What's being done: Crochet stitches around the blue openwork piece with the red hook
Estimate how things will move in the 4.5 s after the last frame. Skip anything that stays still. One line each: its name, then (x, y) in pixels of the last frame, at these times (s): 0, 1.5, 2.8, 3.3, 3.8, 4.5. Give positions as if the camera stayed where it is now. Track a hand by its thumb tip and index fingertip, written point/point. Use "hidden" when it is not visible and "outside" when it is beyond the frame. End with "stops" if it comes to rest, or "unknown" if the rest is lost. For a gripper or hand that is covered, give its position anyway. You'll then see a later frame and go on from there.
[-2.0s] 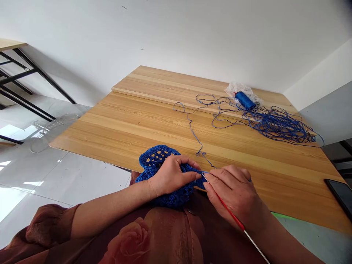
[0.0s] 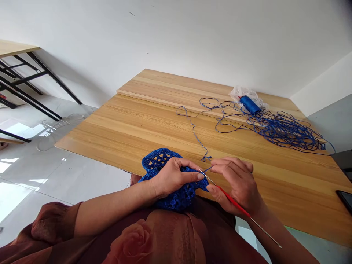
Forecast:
red-handled crochet hook: (238, 206) (230, 202) (241, 197) (248, 183) (247, 180) (229, 213)
right hand: (205, 183)/(210, 171) (210, 179)/(210, 178) (212, 180)/(206, 175) (220, 175)/(209, 178) (216, 178)/(209, 181) (196, 191)/(199, 177)

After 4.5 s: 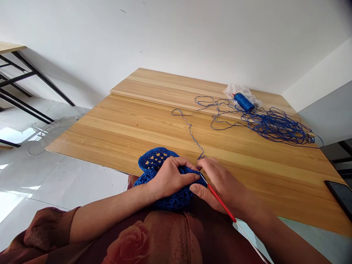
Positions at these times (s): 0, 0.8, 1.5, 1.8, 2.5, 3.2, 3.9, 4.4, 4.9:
blue openwork crochet piece: (164, 180) (166, 180) (166, 178) (166, 179) (168, 182) (168, 158) (151, 164) (151, 162) (127, 148)
red-handled crochet hook: (225, 208) (250, 180) (231, 192) (222, 198) (219, 193) (211, 169) (184, 128) (184, 140) (135, 112)
blue yarn strand: (197, 144) (198, 147) (195, 143) (196, 143) (198, 140) (200, 132) (238, 147) (249, 157) (248, 158)
left hand: (200, 176)/(196, 175) (201, 179)/(202, 177) (199, 174)/(198, 171) (201, 172)/(197, 171) (202, 170)/(198, 170) (193, 151)/(185, 158) (165, 127)/(160, 133) (162, 127)/(157, 134) (133, 120)/(137, 118)
right hand: (193, 188)/(196, 175) (219, 176)/(208, 184) (206, 182)/(203, 181) (202, 172)/(200, 173) (203, 174)/(198, 171) (201, 170)/(200, 164) (292, 148)/(286, 155) (316, 152)/(319, 149) outside

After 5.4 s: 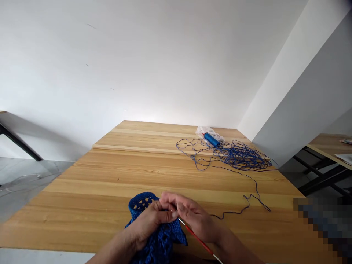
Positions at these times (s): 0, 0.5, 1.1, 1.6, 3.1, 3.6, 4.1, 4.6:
blue openwork crochet piece: (155, 232) (151, 236) (148, 255) (145, 260) (147, 249) (150, 247) (151, 250) (152, 245)
red-handled crochet hook: (200, 243) (194, 250) (208, 255) outside (205, 253) (217, 257) (223, 256) (212, 243)
blue yarn strand: (249, 202) (244, 207) (235, 216) (235, 218) (228, 210) (229, 210) (226, 212) (225, 209)
left hand: (179, 212)/(176, 216) (179, 223)/(177, 226) (182, 220)/(173, 225) (182, 233)/(175, 228) (180, 228)/(181, 227) (181, 231)/(178, 229) (178, 245)/(178, 240) (181, 236)/(180, 233)
right hand: (181, 202)/(166, 202) (194, 191)/(183, 216) (185, 234)/(180, 226) (184, 234)/(176, 228) (180, 232)/(181, 223) (192, 237)/(184, 231) (196, 244)/(183, 241) (187, 234)/(183, 230)

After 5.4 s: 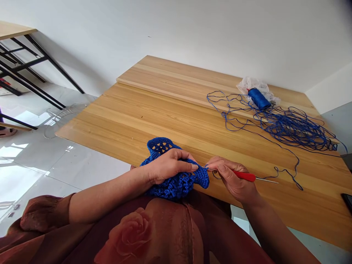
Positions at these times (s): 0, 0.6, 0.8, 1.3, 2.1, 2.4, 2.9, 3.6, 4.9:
red-handled crochet hook: (244, 176) (250, 181) (242, 195) (249, 195) (219, 210) (232, 212) (247, 176) (227, 199) (228, 204)
left hand: (201, 168)/(197, 170) (200, 170)/(195, 170) (198, 172)/(195, 170) (199, 172)/(196, 170) (202, 173)/(201, 172) (202, 170)/(198, 168) (201, 179)/(200, 176) (203, 171)/(200, 169) (202, 168)/(201, 169)
right hand: (217, 166)/(207, 171) (211, 169)/(206, 174) (206, 171)/(203, 175) (209, 175)/(203, 175) (193, 182)/(197, 163) (207, 179)/(204, 175) (218, 170)/(207, 183) (205, 173)/(201, 167) (206, 175)/(203, 172)

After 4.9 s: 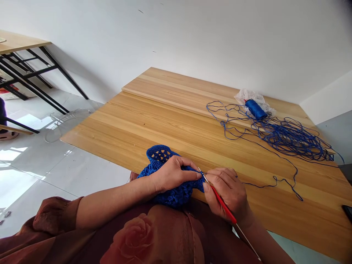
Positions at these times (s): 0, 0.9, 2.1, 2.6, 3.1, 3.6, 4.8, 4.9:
red-handled crochet hook: (228, 211) (242, 204) (244, 188) (240, 196) (223, 210) (222, 211) (230, 204) (228, 206)
blue yarn strand: (275, 180) (271, 179) (271, 177) (271, 178) (271, 178) (271, 176) stops
left hand: (203, 176)/(201, 176) (200, 178)/(196, 176) (199, 173)/(196, 175) (197, 175)/(194, 175) (201, 178)/(199, 177) (202, 180)/(199, 178) (199, 174)/(198, 174) (198, 174)/(199, 174)
right hand: (207, 183)/(204, 179) (213, 186)/(205, 178) (215, 179)/(206, 178) (208, 177)/(202, 176) (198, 184)/(199, 168) (197, 188)/(200, 170) (208, 181)/(203, 173) (206, 182)/(203, 171)

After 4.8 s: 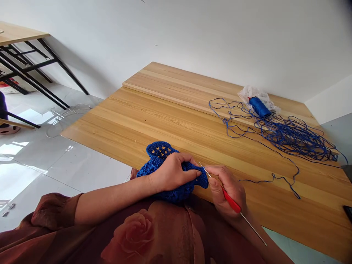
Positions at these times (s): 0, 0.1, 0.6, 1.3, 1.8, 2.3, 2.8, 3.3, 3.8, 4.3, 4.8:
red-handled crochet hook: (233, 203) (230, 206) (230, 210) (240, 212) (252, 222) (256, 240) (254, 219) (241, 200) (236, 209) (241, 197) (243, 190)
blue yarn strand: (273, 177) (274, 177) (273, 178) (270, 177) (269, 179) (267, 179) (264, 180) (263, 181) (266, 182) (265, 182) (262, 180)
left hand: (201, 173)/(200, 172) (199, 172)/(200, 172) (204, 175)/(203, 173) (202, 174)/(200, 173) (197, 186)/(197, 184) (196, 192)/(195, 187) (193, 199)/(194, 196) (196, 202)/(195, 195) (200, 190)/(199, 183) (196, 182)/(192, 178) (194, 181)/(190, 177)
right hand: (210, 180)/(204, 171) (208, 180)/(205, 169) (205, 180)/(207, 174) (214, 186)/(206, 177) (218, 199)/(202, 187) (214, 203)/(200, 190) (215, 207)/(196, 200) (216, 195)/(199, 201) (208, 189)/(201, 179) (212, 182)/(203, 181) (211, 182)/(202, 182)

